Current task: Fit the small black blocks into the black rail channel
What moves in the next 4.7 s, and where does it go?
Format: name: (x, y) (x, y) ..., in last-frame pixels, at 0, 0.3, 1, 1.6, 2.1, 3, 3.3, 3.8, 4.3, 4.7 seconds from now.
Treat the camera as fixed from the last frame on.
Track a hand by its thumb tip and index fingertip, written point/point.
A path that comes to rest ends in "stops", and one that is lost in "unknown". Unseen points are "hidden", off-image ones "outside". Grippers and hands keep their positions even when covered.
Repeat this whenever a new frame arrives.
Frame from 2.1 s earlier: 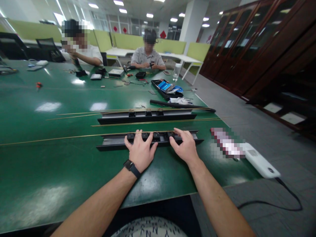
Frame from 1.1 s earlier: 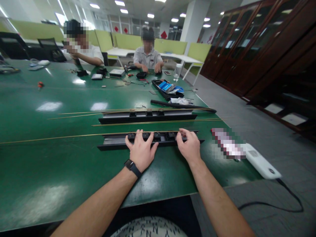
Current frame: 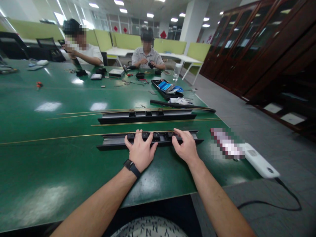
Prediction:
right hand: (174, 136)/(173, 129) (173, 137)/(172, 129) (173, 137)/(173, 128) (172, 138)/(171, 128) (179, 133)/(178, 130) (178, 133)/(176, 130) (183, 131)/(181, 130) stops

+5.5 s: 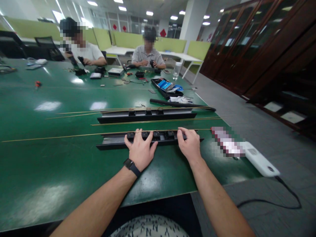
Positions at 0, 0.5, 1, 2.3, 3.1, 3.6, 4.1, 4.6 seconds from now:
long thin brass rod: (113, 133) (115, 133) (118, 133) (122, 132) (124, 132) (127, 132) (128, 132) (131, 132)

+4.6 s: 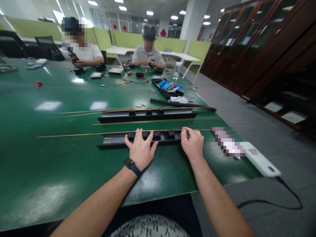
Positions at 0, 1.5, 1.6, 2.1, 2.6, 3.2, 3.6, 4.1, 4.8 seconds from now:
long thin brass rod: (131, 132) (138, 131) (139, 131) (142, 131) (145, 131) (147, 131) (149, 131) (151, 131) (155, 131)

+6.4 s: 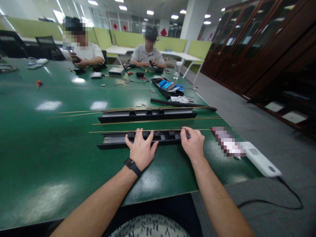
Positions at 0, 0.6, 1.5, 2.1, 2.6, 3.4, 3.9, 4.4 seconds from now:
long thin brass rod: (161, 130) (164, 131) (166, 130) stops

